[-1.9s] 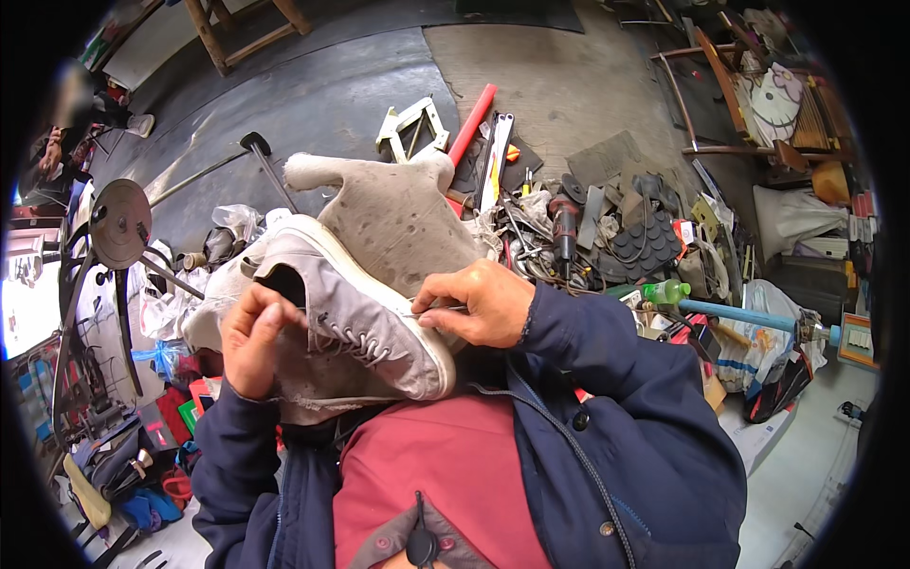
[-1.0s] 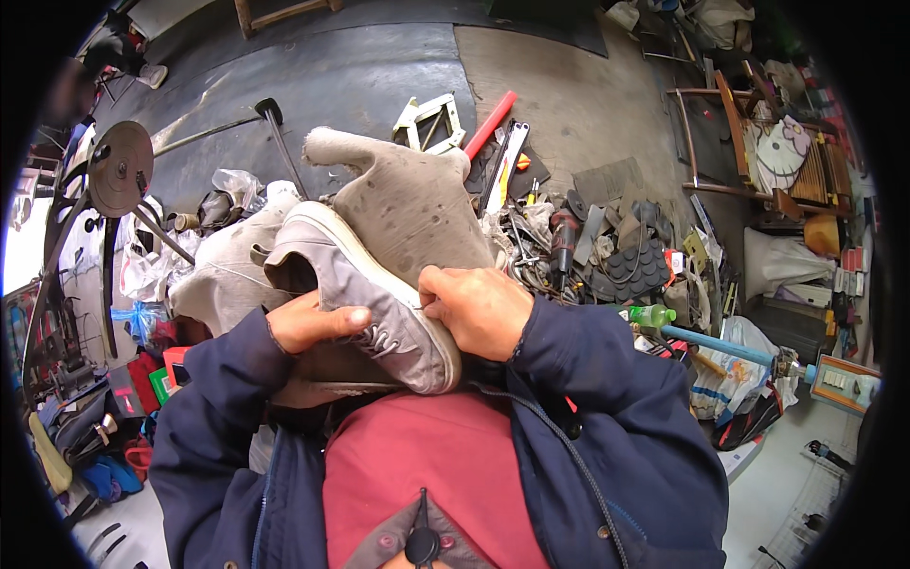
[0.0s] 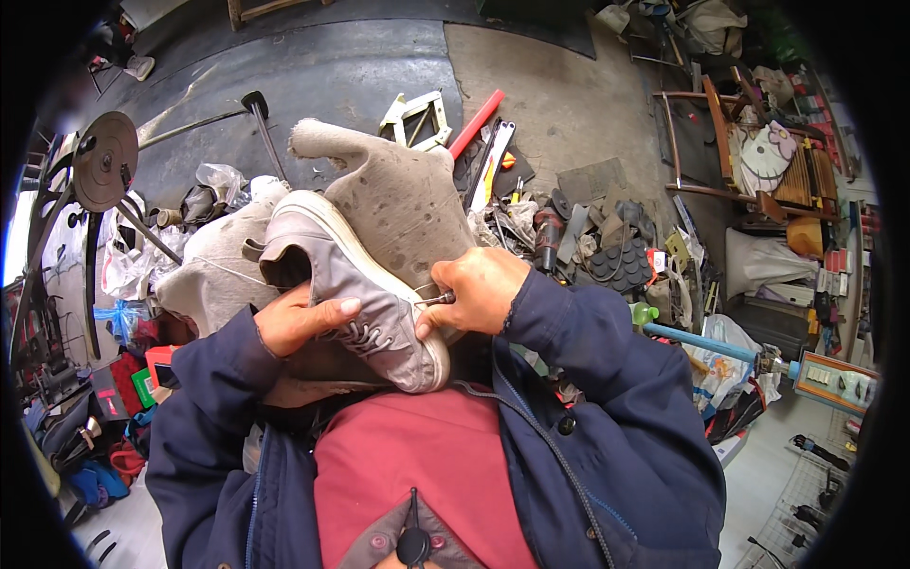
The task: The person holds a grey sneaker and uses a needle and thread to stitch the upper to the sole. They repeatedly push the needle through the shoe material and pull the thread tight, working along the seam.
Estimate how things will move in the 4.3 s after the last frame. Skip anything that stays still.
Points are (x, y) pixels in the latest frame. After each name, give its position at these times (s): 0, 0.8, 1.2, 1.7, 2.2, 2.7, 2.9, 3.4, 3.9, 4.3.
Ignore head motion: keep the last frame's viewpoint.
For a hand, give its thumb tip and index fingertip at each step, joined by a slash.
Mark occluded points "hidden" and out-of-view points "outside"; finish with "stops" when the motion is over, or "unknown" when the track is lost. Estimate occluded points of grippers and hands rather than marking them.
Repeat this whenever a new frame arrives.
stitching awl needle: (441, 299) (441, 326) (458, 337) (431, 309) (446, 307) (447, 304) (448, 312) (443, 331) (612, 229) (462, 302)
white thread: (424, 292) (449, 286) (449, 286) (427, 298) (426, 299) (421, 298) (423, 296) (422, 295) (455, 276) (430, 311)
left hand: (357, 303)/(378, 296) (353, 299)/(372, 289) (356, 291)/(353, 269) (350, 290)/(356, 260) (338, 311)/(336, 297) (176, 287)/(194, 294) (311, 344)/(316, 343) (379, 327)/(380, 317) (381, 301)/(375, 297) (337, 296)/(342, 306)
right hand: (426, 323)/(457, 289) (453, 336)/(436, 310) (479, 347)/(450, 327) (443, 324)/(414, 283) (422, 339)/(441, 324) (419, 341)/(436, 311) (429, 345)/(437, 319) (449, 339)/(431, 319) (614, 227)/(584, 231) (447, 317)/(447, 314)

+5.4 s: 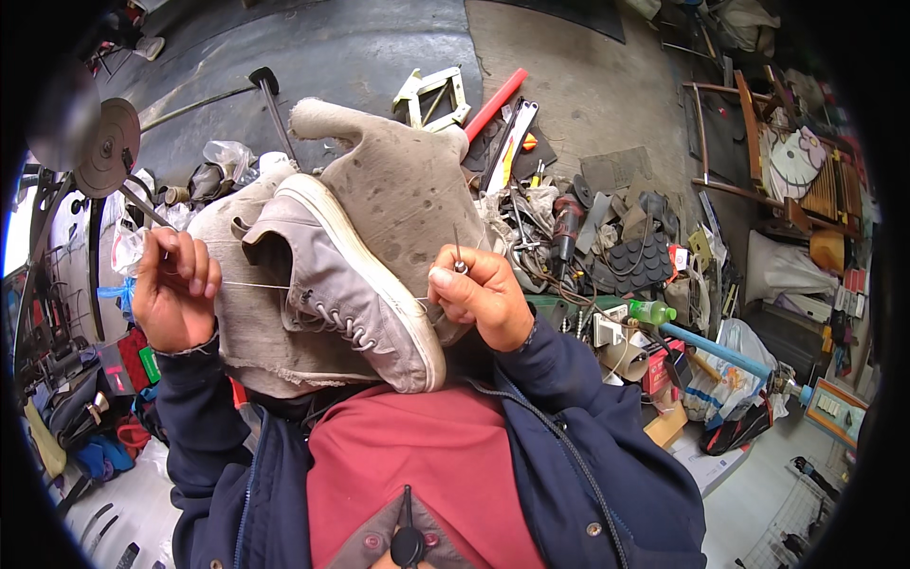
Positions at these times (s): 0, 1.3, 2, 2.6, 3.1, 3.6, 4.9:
stitching awl needle: (459, 262) (461, 214) (440, 333) (445, 323) (459, 318) (462, 316) hidden
white thread: (263, 287) (415, 281) (417, 288) (245, 278) (228, 282) (223, 285) (443, 259)
left hand: (145, 236)/(171, 249) (374, 335)/(391, 304) (373, 333)/(382, 304) (137, 226)/(158, 204) (112, 221)/(127, 206) (122, 222)/(137, 215) (361, 340)/(378, 299)
right hand: (434, 273)/(439, 293) (435, 219)/(431, 246) (419, 345)/(429, 348) (421, 337)/(436, 345) (428, 328)/(442, 341) (432, 323)/(447, 338) (474, 347)/(446, 304)

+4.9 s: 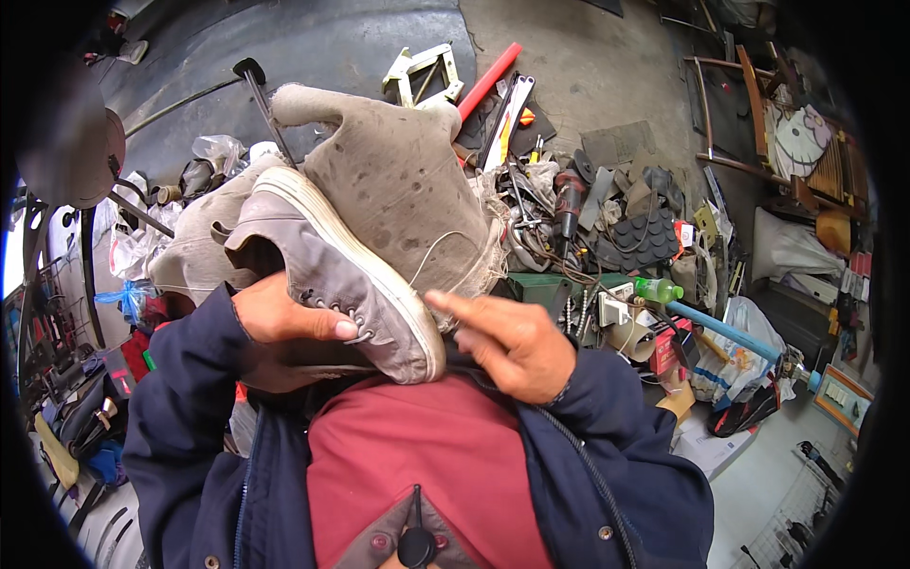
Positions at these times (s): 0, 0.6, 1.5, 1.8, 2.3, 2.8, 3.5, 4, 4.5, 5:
grey sneaker with white sole: (336, 275) (333, 273) (330, 272) (331, 271) (335, 271) (333, 267) (340, 266) (312, 237) (318, 249) (323, 255)
stitching awl needle: hidden (446, 338) (439, 323) (438, 326) hidden hidden hidden (413, 293) hidden hidden
left hand: (353, 333)/(371, 289) (352, 316)/(367, 277) (338, 319)/(374, 278) (338, 320)/(375, 280) unknown
right hand: (472, 335)/(441, 291) (459, 348)/(424, 315) (457, 322)/(422, 302) (460, 331)/(417, 304) (464, 328)/(423, 304) (442, 322)/(415, 307) (446, 322)/(415, 304) (431, 303)/(398, 282) (431, 302)/(402, 286) (413, 306)/(391, 287)

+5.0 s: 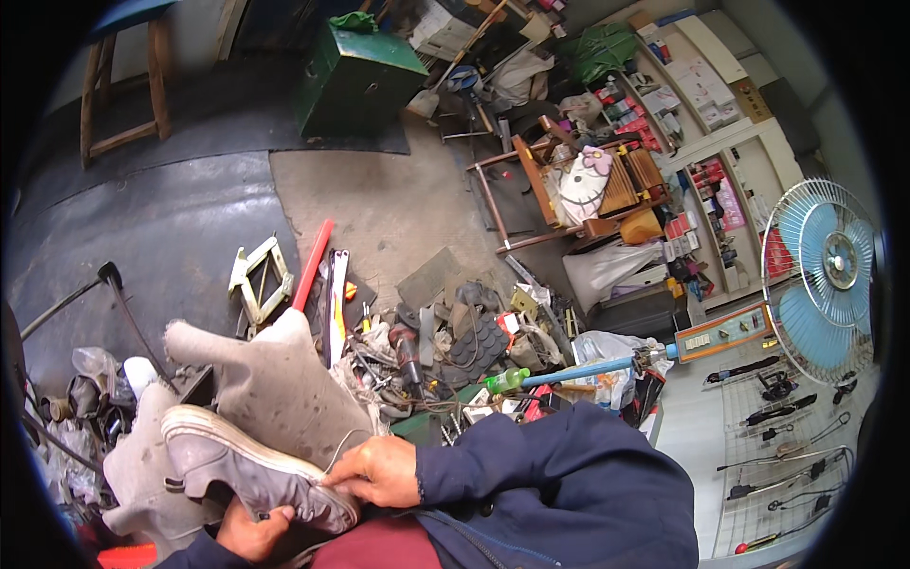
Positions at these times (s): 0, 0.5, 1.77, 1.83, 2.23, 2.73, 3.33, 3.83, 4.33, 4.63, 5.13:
grey sneaker with white sole: (256, 472) (258, 472) (289, 475) (288, 476) (292, 475) (290, 477) (280, 477) (280, 477) (280, 479) (278, 478) (286, 481)
stitching awl needle: hidden hidden hidden hidden hidden hidden (357, 467) (357, 461) (373, 429) (393, 433) (421, 438)
white thread: (344, 441) (344, 441) (260, 511) (255, 509) (260, 504) (352, 435) (343, 441) (341, 456) (349, 437) (360, 447) (368, 455)
left hand: (285, 511)/(285, 483) (280, 504)/(277, 473) (226, 513)/(224, 516) (211, 510)/(208, 516) (217, 485)/(223, 486) (296, 493)/(302, 473) (311, 491)/(317, 469) (307, 493)/(310, 470) (304, 493)/(306, 469) (285, 486)/(282, 456) (284, 488)/(284, 459)
right hand: (346, 487)/(322, 480) (331, 487)/(322, 478) (359, 470)/(346, 464) (359, 470)/(346, 463) (358, 472)/(346, 464) (357, 472)/(345, 463) (361, 469)/(352, 462) (365, 485)/(350, 457) (369, 465)/(389, 424) (412, 454)/(386, 426) (413, 448)/(416, 452)

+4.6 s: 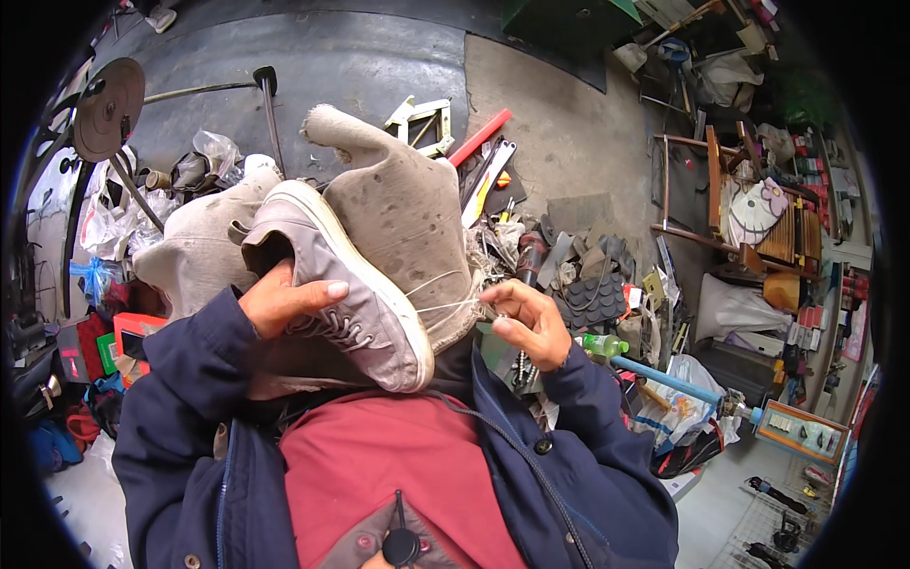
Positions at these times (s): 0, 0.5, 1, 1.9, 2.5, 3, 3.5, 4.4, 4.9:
stitching awl needle: (483, 302) (510, 314) (433, 308) (436, 311) (439, 304) (432, 316) (436, 336) (632, 248) (440, 308)
white thread: (441, 302) (448, 306) (267, 291) (257, 296) (271, 286) (269, 283) (263, 279) (462, 280) (414, 312)
left hand: (340, 288)/(357, 267) (337, 287)/(357, 271) (238, 291)/(197, 303) (374, 338)/(383, 327) (386, 324)/(391, 312) (387, 327)/(397, 312) (376, 315)/(379, 304) (370, 301)/(370, 297) (369, 318)/(372, 308)
right hand: (489, 329)/(479, 294) (497, 318)/(496, 329) (391, 350)/(420, 314) (436, 323)/(426, 323) (441, 315)/(427, 296) (442, 321)/(427, 318) (439, 336)/(433, 332) (636, 239)/(599, 238) (423, 319)/(422, 302)

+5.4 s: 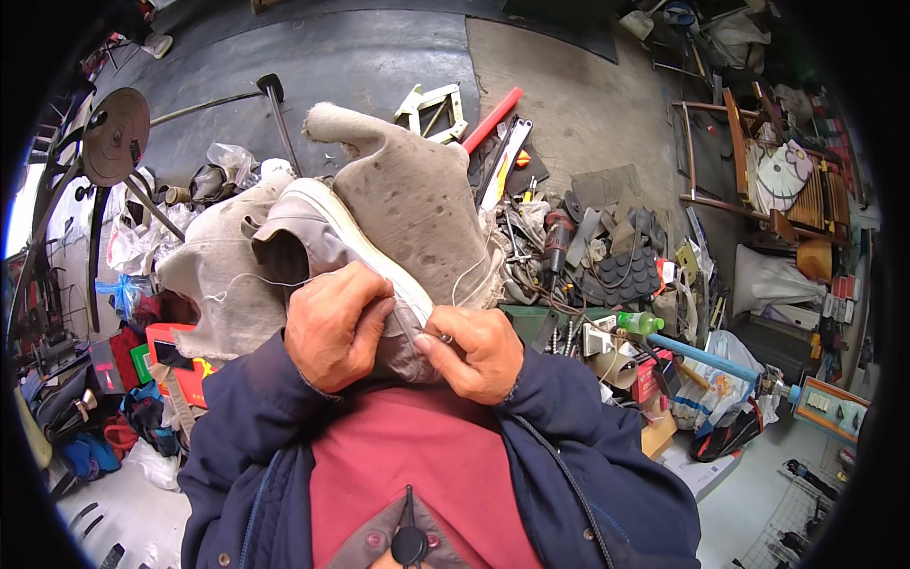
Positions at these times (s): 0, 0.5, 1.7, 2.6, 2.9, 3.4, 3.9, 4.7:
grey sneaker with white sole: (341, 263) (346, 277) (347, 276) (342, 273) (347, 276) (347, 279) (358, 280) (353, 285)
stitching awl needle: (439, 336) hidden (453, 325) (451, 329) (448, 323) stops
white thread: (256, 279) (252, 276) (231, 273) (223, 296) (217, 286) (247, 285) (476, 273) (476, 273)
left hand: (385, 307)/(385, 297) (140, 223)/(162, 204) (120, 220)/(133, 202) (118, 240)/(130, 228) (111, 235)/(124, 233) (147, 271)/(154, 250) (301, 293)/(317, 258) (328, 300)/(354, 264)
right hand: (420, 345)/(436, 340) (415, 349)/(434, 344) (410, 334)/(460, 336) (413, 332)/(451, 337) (413, 330)/(450, 332) (415, 329)/(445, 327) stops

